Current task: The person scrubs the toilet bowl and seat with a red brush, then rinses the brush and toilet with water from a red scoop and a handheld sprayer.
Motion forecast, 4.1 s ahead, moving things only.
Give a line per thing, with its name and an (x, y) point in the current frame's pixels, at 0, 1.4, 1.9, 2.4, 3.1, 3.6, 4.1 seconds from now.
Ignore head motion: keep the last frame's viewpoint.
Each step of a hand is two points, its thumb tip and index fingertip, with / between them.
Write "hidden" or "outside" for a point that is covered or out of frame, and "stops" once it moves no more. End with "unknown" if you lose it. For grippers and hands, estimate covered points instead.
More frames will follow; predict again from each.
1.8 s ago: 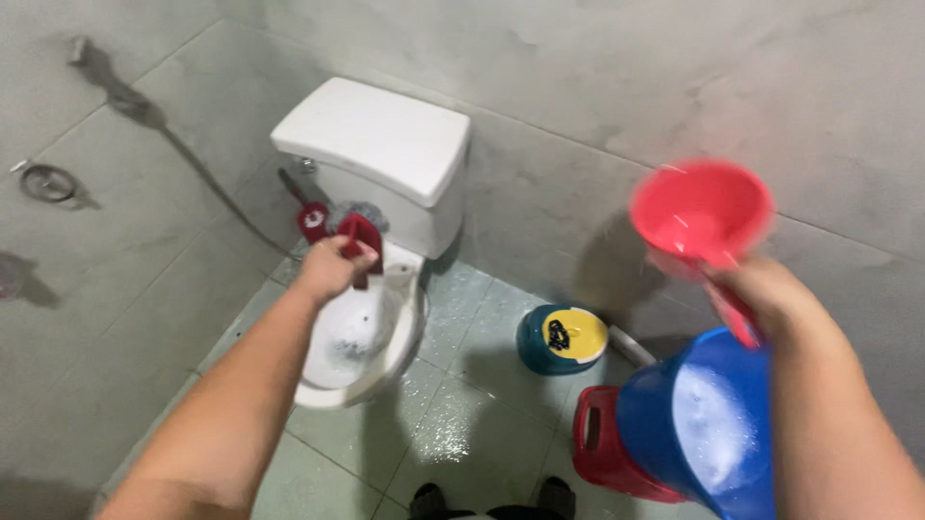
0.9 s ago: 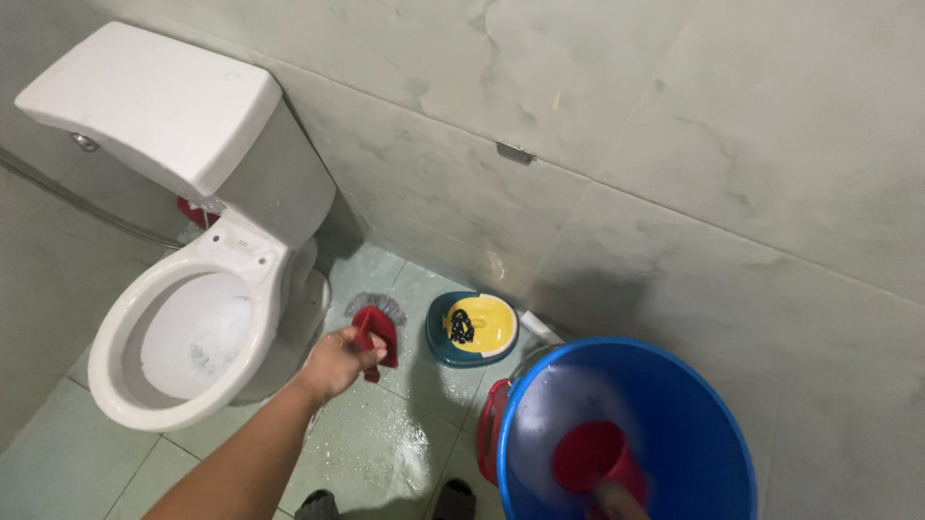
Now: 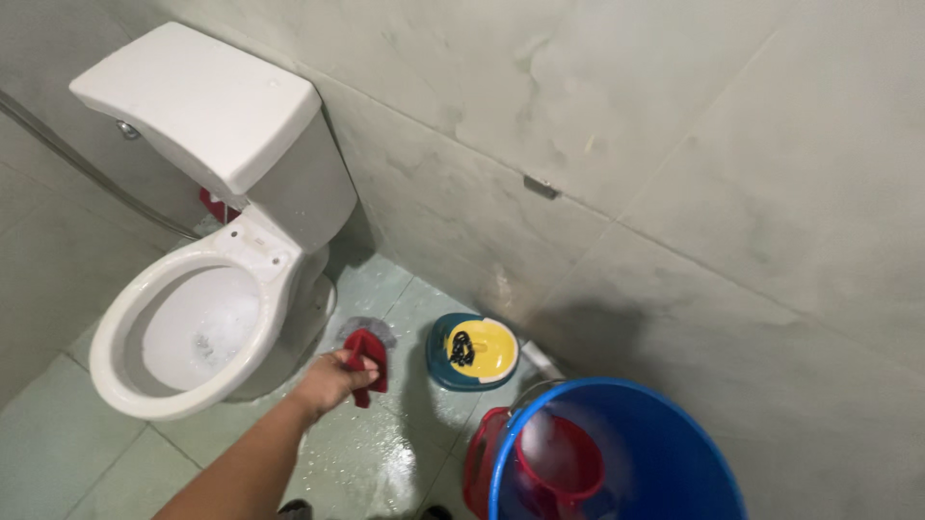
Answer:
red scrub brush with gray bristles: (366, 354) (243, 86) (148, 80) outside outside outside outside
red plastic water scoop: (559, 459) outside outside outside outside outside outside
left hand: (372, 376)/(370, 369) (264, 110)/(263, 88) (170, 68)/(174, 69) outside outside (14, 29)/(12, 33) outside
right hand: (561, 467)/(561, 475) (278, 118)/(288, 99) (70, 18)/(86, 5) outside outside outside outside

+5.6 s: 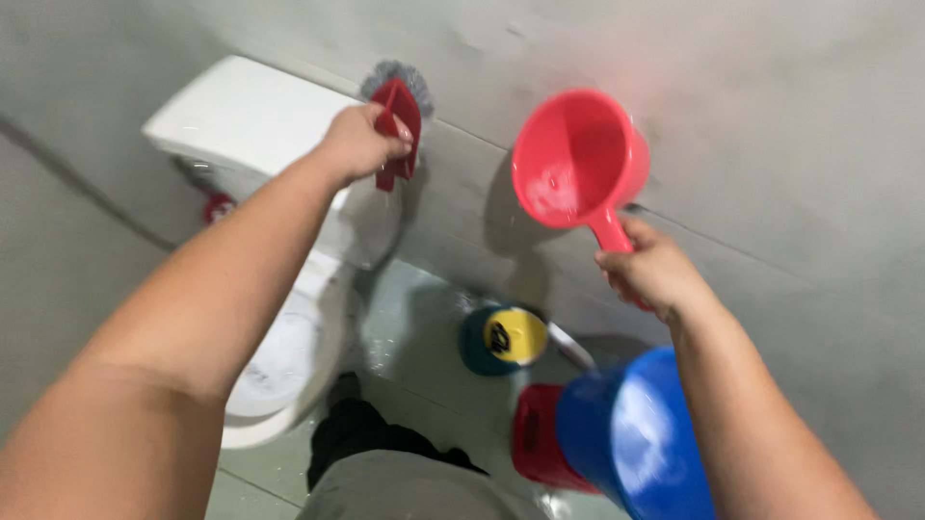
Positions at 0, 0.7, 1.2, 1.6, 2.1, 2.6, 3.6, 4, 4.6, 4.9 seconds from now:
red scrub brush with gray bristles: (396, 116) (545, 293) (563, 305) (532, 308) (505, 316) (464, 281) (127, 199) (53, 214) (35, 212) (29, 210)
red plastic water scoop: (580, 162) (637, 441) (623, 458) (626, 460) (593, 444) (710, 432) (341, 123) (176, 67) outside outside
left hand: (404, 153)/(402, 143) (546, 312)/(547, 308) (564, 326)/(564, 321) (531, 330)/(533, 324) (507, 336)/(507, 330) (467, 298)/(464, 293) (146, 216)/(144, 208) (83, 227)/(82, 220) (70, 232)/(67, 226) (64, 230)/(61, 224)
right hand: (597, 260)/(594, 233) (626, 472)/(630, 475) (608, 479)/(606, 486) (595, 473)/(595, 477) (596, 462)/(599, 473) (686, 441)/(683, 444) (452, 198)/(447, 191) (312, 144)/(313, 131) (181, 77)/(171, 59) (146, 89)/(132, 74)

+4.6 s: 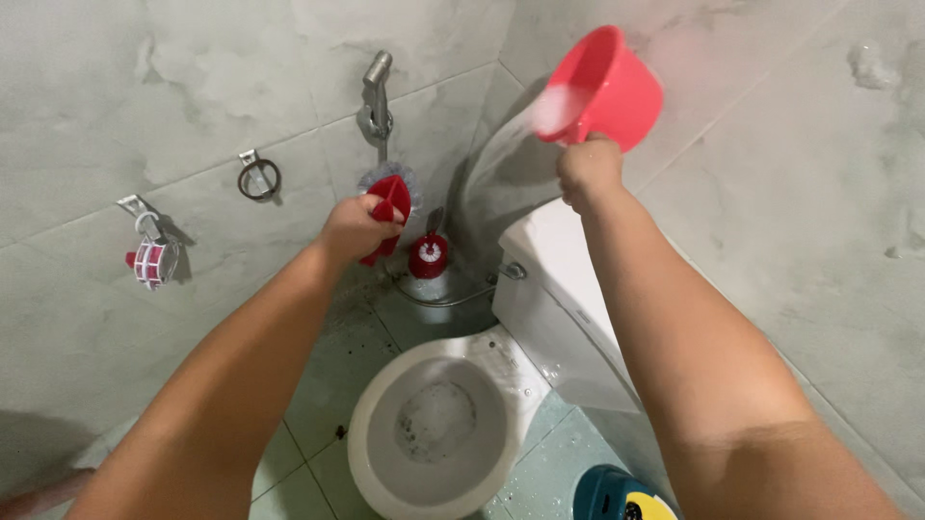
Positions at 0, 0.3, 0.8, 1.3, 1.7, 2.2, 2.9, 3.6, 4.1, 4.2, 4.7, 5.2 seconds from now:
red scrub brush with gray bristles: (387, 202) (387, 200) (387, 207) (401, 207) (406, 211) (461, 236) (583, 375) (631, 427) (558, 395) (533, 387) (361, 322) (273, 287)
red plastic water scoop: (601, 92) (570, 87) (581, 109) (590, 90) (644, 77) (831, 319) outside outside outside outside hidden hidden
left hand: (400, 229)/(397, 222) (399, 226)/(396, 219) (399, 230)/(397, 222) (410, 230)/(409, 221) (414, 233)/(414, 223) (462, 258)/(462, 248) (580, 393)/(577, 384) (624, 448)/(623, 437) (555, 417)/(556, 403) (532, 409)/(532, 395) (368, 344)/(366, 331) (286, 303)/(285, 294)
right hand: (570, 164)/(568, 148) (545, 164)/(540, 149) (574, 173)/(578, 162) (590, 190)/(579, 162) (621, 205)/(612, 171) (740, 406)/(755, 383) outside outside outside outside (611, 376)/(627, 352) (467, 277)/(477, 248)

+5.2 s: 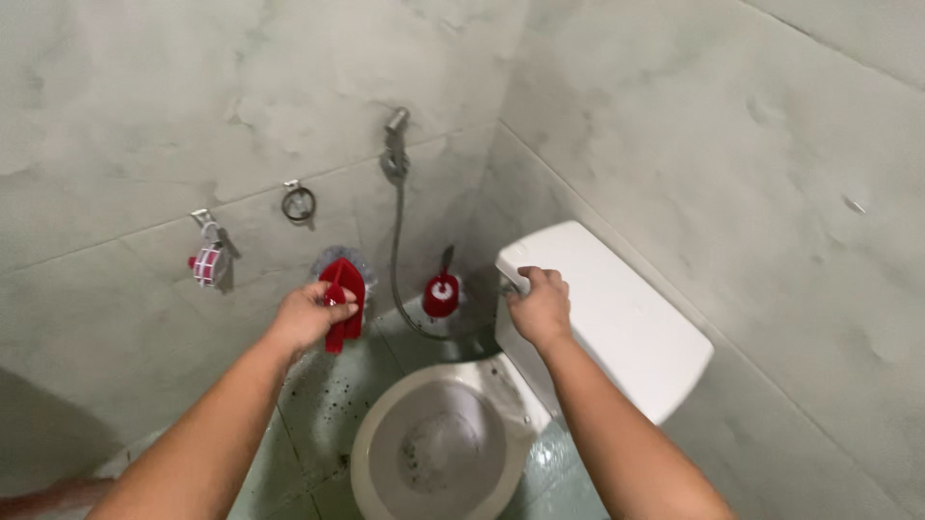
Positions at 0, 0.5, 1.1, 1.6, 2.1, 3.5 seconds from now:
red scrub brush with gray bristles: (341, 292) (295, 284) (306, 276) (303, 273) (307, 267) (353, 252)
chrome handheld sprayer with hose: (396, 134) (396, 134) (384, 117) (412, 95) (500, 103) (570, 169)
left hand: (351, 307)/(350, 299) (315, 299)/(310, 295) (326, 286)/(321, 284) (324, 282)/(319, 279) (326, 275)/(321, 271) (369, 265)/(366, 260)
right hand: (512, 296)/(522, 271) (418, 197)/(425, 175) (376, 147)/(397, 127) (401, 109)/(413, 102) (492, 108)/(508, 107) (559, 174)/(575, 193)

